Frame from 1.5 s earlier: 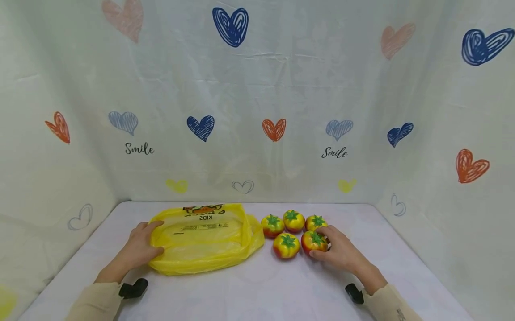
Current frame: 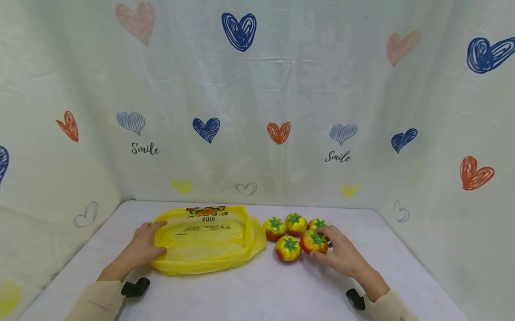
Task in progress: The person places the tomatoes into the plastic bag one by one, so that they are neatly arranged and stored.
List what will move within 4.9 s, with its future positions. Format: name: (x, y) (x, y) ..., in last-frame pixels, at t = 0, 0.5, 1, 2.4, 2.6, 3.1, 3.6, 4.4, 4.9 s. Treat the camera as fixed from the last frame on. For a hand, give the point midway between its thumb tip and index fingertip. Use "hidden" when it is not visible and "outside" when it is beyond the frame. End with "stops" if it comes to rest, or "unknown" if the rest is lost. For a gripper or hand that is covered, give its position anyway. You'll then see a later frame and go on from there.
red and yellow tomato: (314, 242) (312, 241) (308, 242) (279, 245) (270, 245) (261, 245) (250, 242) (232, 234) (221, 228)
right hand: (311, 245) (309, 244) (305, 246) (275, 251) (266, 249) (256, 249) (245, 247) (226, 237) (215, 232)

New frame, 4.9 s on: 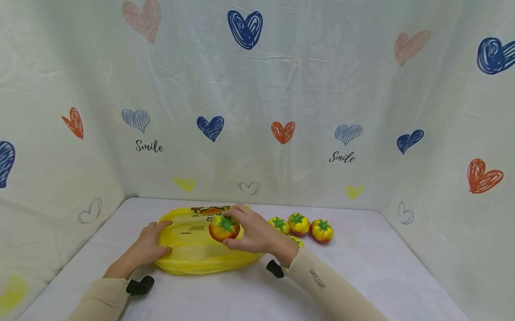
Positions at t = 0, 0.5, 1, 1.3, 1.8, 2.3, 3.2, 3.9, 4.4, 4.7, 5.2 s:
red and yellow tomato: (224, 227) (213, 221) (203, 216) (196, 216) (190, 220) (189, 222) (186, 228) stops
right hand: (218, 231) (207, 226) (197, 219) (189, 220) (183, 224) (182, 226) (177, 230) (177, 229) (178, 228) (181, 225) (190, 218)

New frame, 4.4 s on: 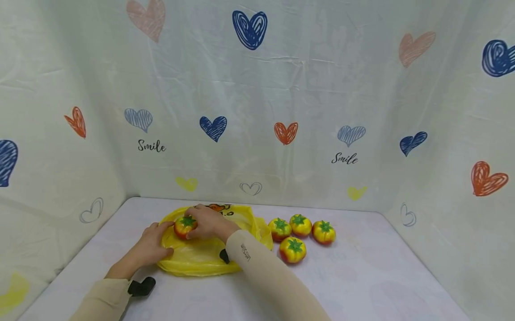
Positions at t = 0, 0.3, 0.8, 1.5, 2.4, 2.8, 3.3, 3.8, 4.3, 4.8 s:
right hand: (179, 228) (183, 226) (192, 219) (221, 218) (264, 224) (276, 228) (287, 232) (301, 230) (313, 226) (321, 226)

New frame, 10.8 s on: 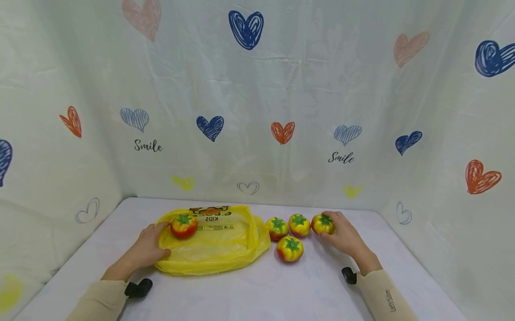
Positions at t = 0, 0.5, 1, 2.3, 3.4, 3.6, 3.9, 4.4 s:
red and yellow tomato: (323, 225) (322, 224) (318, 223) (306, 224) (291, 223) (285, 222) (276, 220) (262, 217)
right hand: (320, 226) (320, 225) (315, 224) (302, 225) (287, 225) (280, 224) (271, 222) (257, 220)

